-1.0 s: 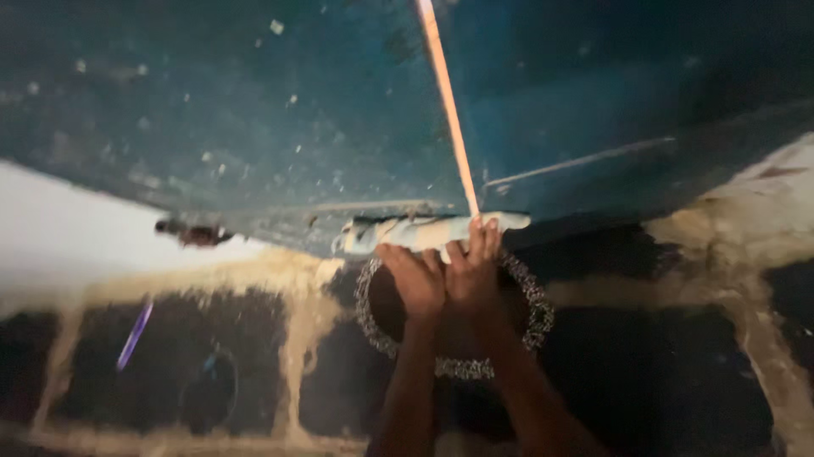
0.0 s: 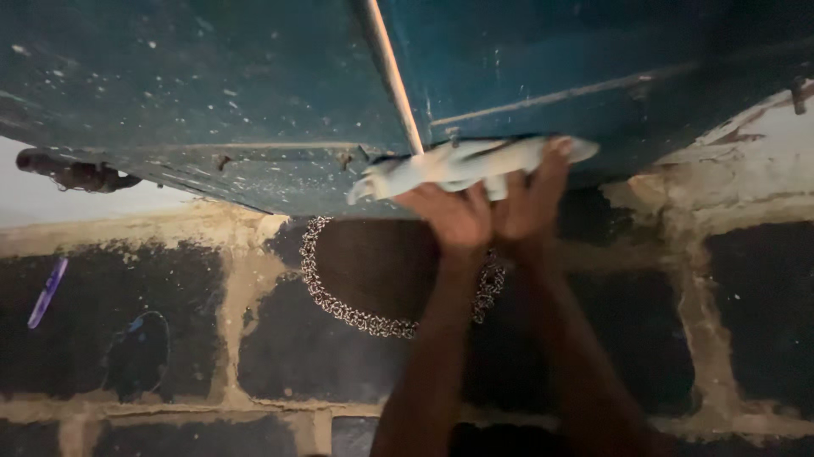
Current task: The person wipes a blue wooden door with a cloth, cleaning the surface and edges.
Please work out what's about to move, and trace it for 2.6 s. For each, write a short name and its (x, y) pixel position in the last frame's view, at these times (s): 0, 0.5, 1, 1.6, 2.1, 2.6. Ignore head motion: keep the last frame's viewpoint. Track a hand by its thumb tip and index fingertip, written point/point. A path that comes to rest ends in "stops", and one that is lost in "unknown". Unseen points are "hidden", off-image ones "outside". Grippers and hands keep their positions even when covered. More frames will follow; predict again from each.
pale striped cloth: (471, 165) (637, 128) (531, 184) (474, 228) (442, 146) outside
blue wooden door panel: (585, 83) (585, 82) (591, 98) (607, 65) outside outside
left hand: (477, 175)/(417, 168) (601, 170)/(612, 135) (520, 224)/(526, 202) (450, 277)/(432, 257) (415, 164)/(352, 141) outside
right hand: (489, 173)/(507, 150) (637, 156)/(691, 131) (537, 200)/(526, 192) (457, 267)/(464, 238) (458, 188)/(498, 128) (475, 44)/outside

